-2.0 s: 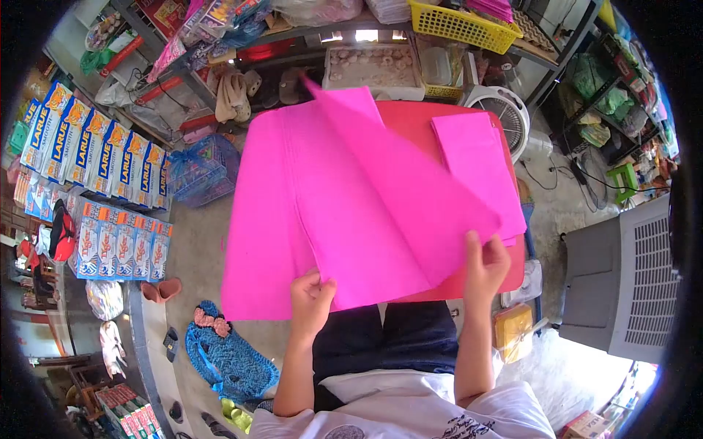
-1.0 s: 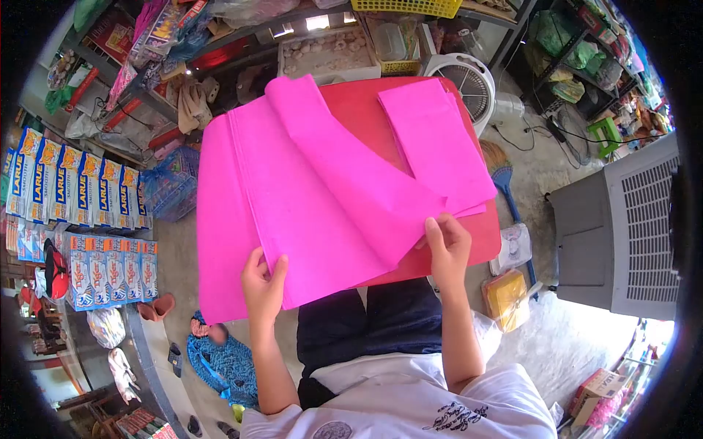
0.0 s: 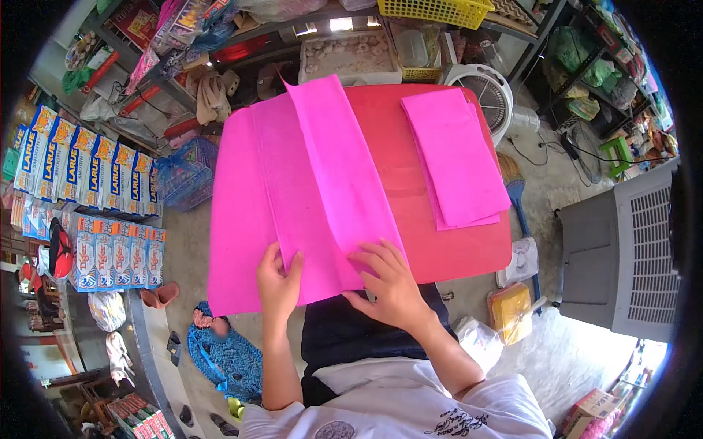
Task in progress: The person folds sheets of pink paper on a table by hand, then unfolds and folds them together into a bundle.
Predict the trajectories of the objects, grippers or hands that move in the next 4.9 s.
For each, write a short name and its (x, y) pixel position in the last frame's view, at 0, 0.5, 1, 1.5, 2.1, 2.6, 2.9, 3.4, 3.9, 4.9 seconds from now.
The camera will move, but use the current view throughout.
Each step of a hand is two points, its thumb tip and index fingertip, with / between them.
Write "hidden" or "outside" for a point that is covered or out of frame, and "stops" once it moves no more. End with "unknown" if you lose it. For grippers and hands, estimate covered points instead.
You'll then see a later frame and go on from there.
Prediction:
pink paper sheet with a dark speck: (346, 170) (344, 178) (404, 173) (410, 180) (392, 175) (392, 175) (392, 175) (392, 175) (392, 175) (331, 210)
large stack of pink paper sheets: (294, 203) (302, 219) (319, 202) (299, 193) (263, 214) (268, 226) (268, 220) (242, 276) (84, 274) (635, 88)
left hand: (299, 254)/(292, 241) (297, 246)/(292, 236) (290, 226)/(291, 216) (235, 204)/(245, 197) (221, 272)/(233, 272) (261, 289)/(267, 287) (251, 283)/(254, 268) (165, 344)/(172, 310) (212, 386)/(179, 367) (226, 243)/(213, 255)
right hand: (351, 293)/(363, 280) (405, 250)/(410, 248) (478, 226)/(474, 228) (488, 236)/(485, 237) (333, 231)/(333, 216) (340, 226)/(352, 223) (337, 222)/(346, 221) (238, 235)/(233, 238) (42, 88)/(61, 106) unknown

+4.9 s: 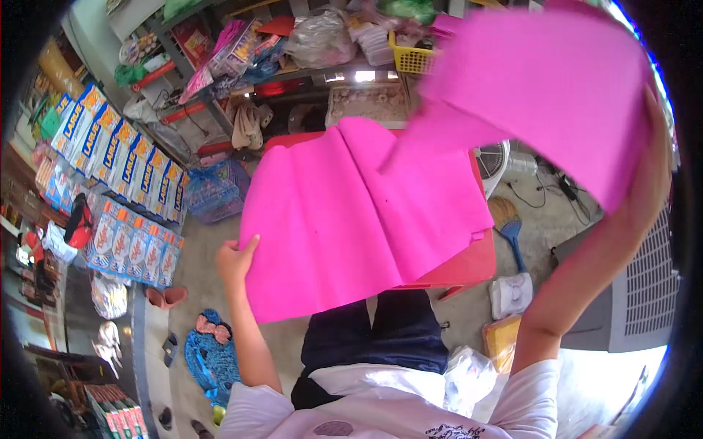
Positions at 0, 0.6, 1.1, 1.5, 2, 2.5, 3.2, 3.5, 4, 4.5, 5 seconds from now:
pink paper sheet with a dark speck: (346, 219) (336, 215) (386, 209) (381, 209) (332, 210) (268, 253) (227, 312) (219, 304) (152, 278) (216, 234) (306, 273)
large stack of pink paper sheets: (544, 93) (621, 248) (620, 260) (613, 267) (613, 250) (540, 109) (305, 202) (305, 205) (306, 205) (343, 181) (343, 181)
left hand: (256, 236)/(240, 247) (276, 159)/(282, 158) (351, 164)/(334, 157) (339, 216)/(336, 223) (281, 210)/(280, 209) (223, 271)/(227, 270) (194, 323)/(194, 321) (179, 319)/(177, 315) (117, 328)/(112, 315) (112, 296)/(108, 272) (187, 299)/(184, 272)

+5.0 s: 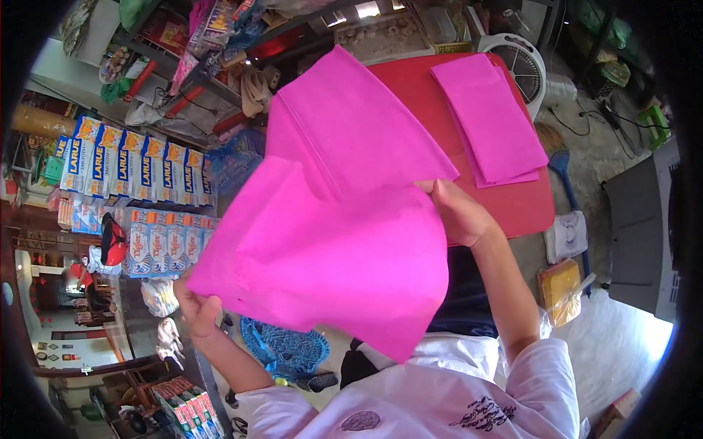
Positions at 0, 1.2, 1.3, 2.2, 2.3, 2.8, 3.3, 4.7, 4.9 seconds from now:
pink paper sheet with a dark speck: (324, 258) (342, 219) (343, 213) (325, 235) (320, 238) (263, 258) (330, 241) (364, 208) (360, 204)
left hand: (204, 307)/(198, 276) (216, 227)/(234, 220) (210, 229)/(228, 218) (182, 277)/(205, 261) (175, 281)/(195, 265) (191, 232)/(175, 224) (248, 187)/(247, 181) (309, 224)/(319, 211) (313, 223)/(321, 214)
right hand: (430, 186)/(403, 195) (442, 153)/(437, 114) (440, 155)/(435, 114) (454, 185)/(445, 131) (447, 207)/(443, 135) (331, 257)/(309, 187) (370, 199)/(378, 192) (413, 164)/(403, 165) (417, 172)/(407, 172)

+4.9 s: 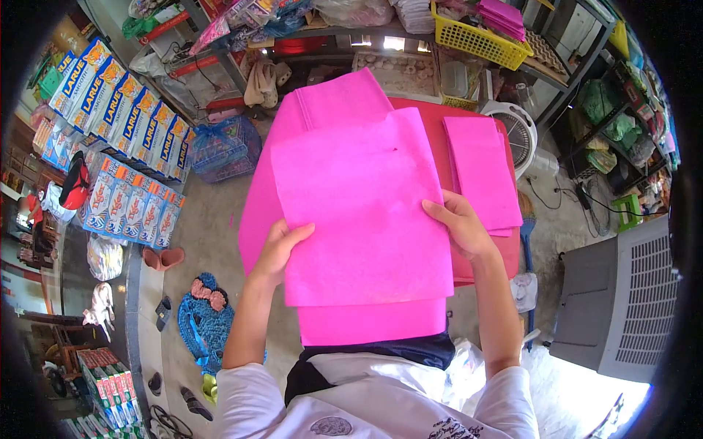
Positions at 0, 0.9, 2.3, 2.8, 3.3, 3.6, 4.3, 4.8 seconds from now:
pink paper sheet with a dark speck: (362, 219) (370, 256) (374, 260) (366, 253) (371, 239) (372, 240) (377, 250) (389, 270)
left hand: (310, 225)/(318, 219) (295, 226)/(304, 225) (309, 243)/(317, 241) (297, 241)/(313, 241) (318, 239)/(321, 227) (323, 238)/(325, 225) (309, 236)/(317, 254) (383, 283)/(391, 220)
right hand: (424, 205)/(412, 202) (433, 225)/(425, 201) (441, 229)/(428, 228) (419, 235)/(419, 200) (422, 228)/(424, 211) (424, 231)/(418, 230) (452, 251)/(426, 242) (409, 272)/(393, 217)

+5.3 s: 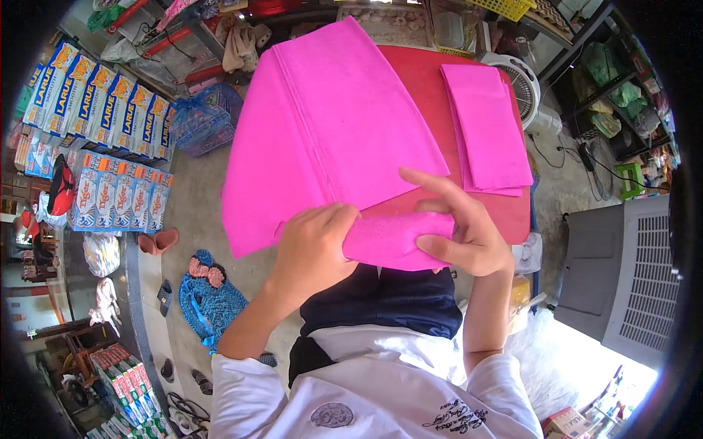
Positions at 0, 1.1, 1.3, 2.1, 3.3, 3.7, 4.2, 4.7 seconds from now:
pink paper sheet with a dark speck: (384, 239) (365, 239) (363, 248) (378, 260) (402, 204) (447, 227) (473, 273) (457, 264)
left hand: (359, 243)/(353, 221) (346, 242)/(347, 231) (355, 258)/(343, 248) (362, 275)/(364, 251) (334, 250)/(304, 163) (340, 242)/(335, 166) (363, 218)/(363, 173) (358, 218)/(353, 190)
right hand: (425, 249)/(407, 175) (369, 252)/(363, 210) (379, 247)/(366, 223) (392, 279)/(366, 229) (391, 190)/(401, 151) (461, 201)/(438, 219) (481, 262)/(469, 273) (460, 251)/(469, 244)

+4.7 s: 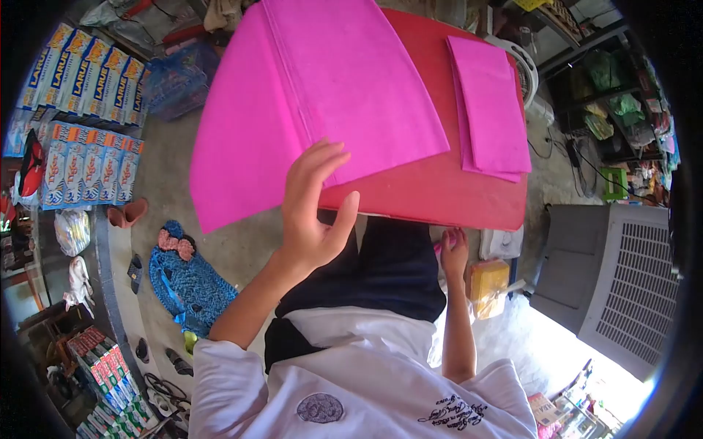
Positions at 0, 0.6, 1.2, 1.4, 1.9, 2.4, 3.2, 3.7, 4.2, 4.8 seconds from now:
pink paper sheet with a dark speck: (443, 245) (469, 260) (469, 260) (469, 260) (469, 260) (469, 260) (469, 260) (469, 260) hidden hidden
pink paper sheet: hidden hidden hidden hidden hidden hidden hidden (398, 43) (430, 21) (438, 36)
left hand: (351, 191)/(348, 158) (325, 140)/(312, 114) unknown
right hand: (446, 232)/(455, 225) (389, 248)/(387, 235) (361, 165)/(363, 128) (364, 160)/(364, 126) unknown

